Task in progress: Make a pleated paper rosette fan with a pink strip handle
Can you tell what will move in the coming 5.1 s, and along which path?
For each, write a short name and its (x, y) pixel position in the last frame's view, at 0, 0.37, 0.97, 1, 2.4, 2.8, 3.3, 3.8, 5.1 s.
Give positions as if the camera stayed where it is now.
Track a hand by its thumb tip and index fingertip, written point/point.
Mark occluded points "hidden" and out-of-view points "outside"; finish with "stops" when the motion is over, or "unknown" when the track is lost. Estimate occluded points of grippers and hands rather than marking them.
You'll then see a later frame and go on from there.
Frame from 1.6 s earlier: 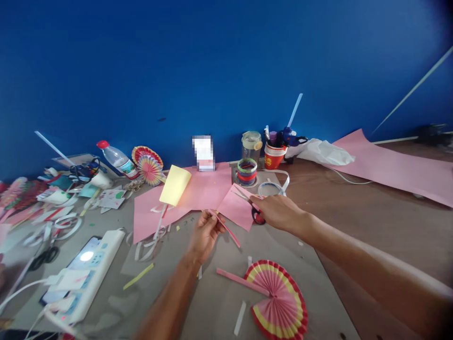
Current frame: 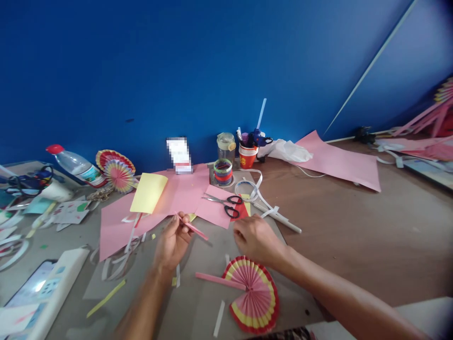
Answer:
folded pink paper strip: (194, 230) (203, 235) (200, 239) (199, 239) (203, 244) stops
white tape roll: (246, 191) (246, 191) (246, 191) (246, 191) (243, 188) (245, 179) (206, 218) (202, 219) (211, 210)
left hand: (181, 215)/(183, 215) (198, 221)/(201, 214) (203, 222)/(200, 219) (203, 222)/(199, 217) (200, 226)/(204, 219) (201, 227)/(203, 221) (198, 228)/(193, 209) (192, 219)/(193, 218) (192, 223)/(190, 209)
right hand: (239, 232)/(239, 239) (257, 210)/(253, 213) (236, 194)/(231, 196) (236, 193)/(231, 195) (253, 198)/(244, 199) (255, 182)/(250, 182) (217, 217)/(218, 223) (219, 212)/(212, 212) (209, 228)/(210, 230)

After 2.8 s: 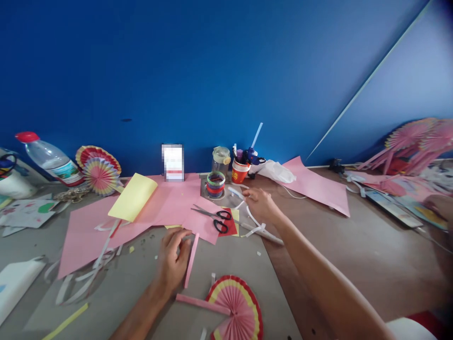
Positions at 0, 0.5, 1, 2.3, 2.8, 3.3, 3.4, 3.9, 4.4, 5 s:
white tape roll: (237, 194) (199, 233) (194, 234) (203, 224) (204, 222) (199, 228) (198, 230) (193, 231) (197, 233) (195, 236)
left hand: (189, 240)/(192, 234) (186, 242)/(183, 221) (182, 231)/(182, 231) (181, 236)/(180, 220) (191, 247)/(189, 225) (190, 245)/(187, 228) (192, 247)/(191, 229) (180, 235)/(179, 227) (185, 243)/(190, 234) (180, 241)/(185, 235)
right hand: (246, 198)/(241, 197) (210, 231)/(210, 238) (212, 226)/(205, 226) (198, 243)/(199, 245) (199, 240)/(200, 244) (196, 240)/(213, 250) (193, 244)/(210, 253) (204, 242)/(194, 244) (199, 257)/(203, 254) (201, 254)/(200, 251)

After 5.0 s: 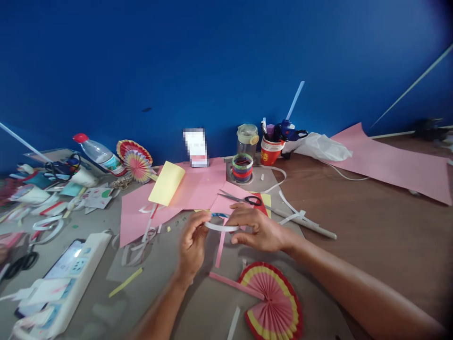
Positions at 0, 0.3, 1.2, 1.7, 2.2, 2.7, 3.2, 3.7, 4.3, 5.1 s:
white tape roll: (222, 222) (220, 225) (219, 220) (226, 219) (225, 212) (234, 204) (232, 205) (233, 204) (230, 207) (229, 204)
left hand: (207, 226)/(212, 220) (206, 222)/(206, 215) (215, 219)/(216, 217) (212, 228)/(216, 216) (228, 236)/(229, 226) (209, 234)/(202, 215) (219, 236)/(217, 217) (216, 231)/(218, 228) (205, 224)/(207, 226) (206, 231)/(212, 232)
right hand: (229, 241)/(228, 237) (230, 243)/(232, 242) (231, 239)/(225, 237) (235, 223)/(227, 223) (222, 230)/(221, 232) (228, 223)/(233, 232) (224, 224)/(229, 231) (226, 222)/(232, 228) (237, 228)/(235, 230) (237, 221)/(236, 223)

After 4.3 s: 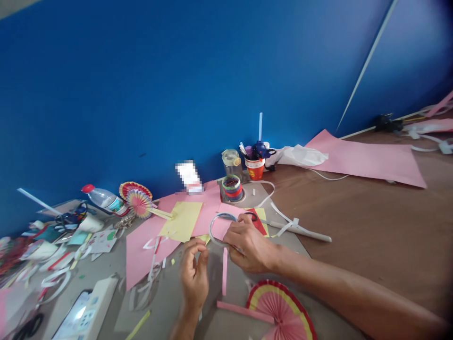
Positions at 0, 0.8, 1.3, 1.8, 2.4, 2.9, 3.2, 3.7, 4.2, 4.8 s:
folded pink paper strip: (225, 270) (225, 270) (225, 270) (225, 270) (225, 270) (225, 270) (225, 270) (225, 268) (217, 263) (232, 262)
white tape roll: (224, 229) (224, 226) (226, 223) (236, 205) (256, 206) stops
short white tape piece: (214, 246) (216, 251) (218, 248) (202, 246) (219, 246) (219, 246) (221, 241) (226, 205) (231, 202) (226, 209)
left hand: (204, 250)/(206, 252) (206, 257)/(211, 257) (207, 257)/(212, 257) (192, 255)/(195, 254) (201, 244)/(213, 250) (202, 245)/(214, 247) (202, 243)/(211, 234) (222, 254)/(219, 240) (216, 247)/(212, 240) (224, 252)/(220, 247)
right hand: (234, 248)/(233, 251) (234, 242)/(234, 244) (236, 235)/(233, 239) (247, 216)/(245, 223) (232, 229)/(226, 229) (224, 248)/(228, 252) (229, 240)/(231, 246) (236, 231)/(225, 207) (236, 231)/(229, 201) (226, 243)/(222, 209)

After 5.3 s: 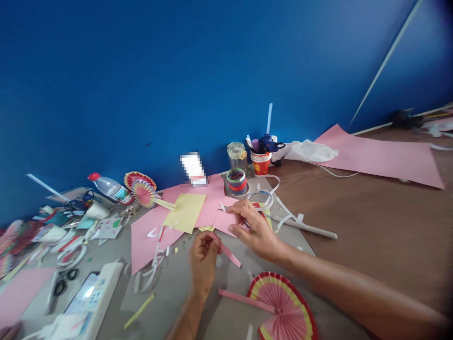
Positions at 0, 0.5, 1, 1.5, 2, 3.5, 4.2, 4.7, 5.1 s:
folded pink paper strip: (227, 251) (221, 243) (221, 242) stops
short white tape piece: (222, 208) (217, 240) stops
right hand: (230, 226)/(225, 211) (217, 243)/(222, 248) (220, 240)/(223, 245) (221, 241)/(223, 244) (223, 238)/(227, 244) (224, 237)/(229, 242) (222, 237)/(228, 242) (225, 242)/(223, 246) (222, 242)/(223, 246)

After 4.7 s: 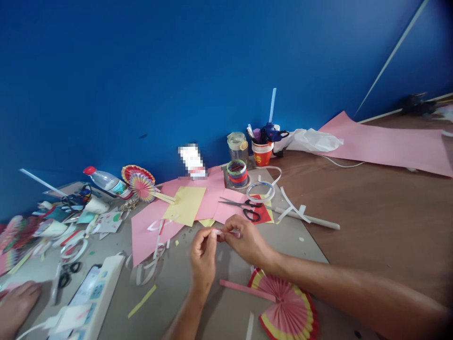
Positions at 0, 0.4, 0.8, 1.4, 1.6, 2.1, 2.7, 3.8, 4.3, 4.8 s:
folded pink paper strip: (222, 232) (223, 232) (221, 233) (221, 233) (220, 235) (221, 234) (220, 233) (221, 244) (220, 236) (223, 233)
left hand: (215, 232)/(220, 234) (215, 237)/(220, 234) (208, 232)/(213, 232) (203, 231)/(209, 231) (199, 230)/(204, 231) (209, 232)/(213, 232) (210, 237)/(213, 225) (208, 230)/(211, 227) (212, 227)/(210, 225) (218, 237)/(221, 230)
right hand: (225, 234)/(224, 238) (223, 235)/(223, 238) (221, 235)/(225, 239) (225, 233)/(231, 238) (235, 228)/(231, 225) (219, 235)/(222, 241) (224, 239)/(226, 239) (227, 229)/(223, 230) (227, 240)/(222, 243) (228, 236)/(221, 237)

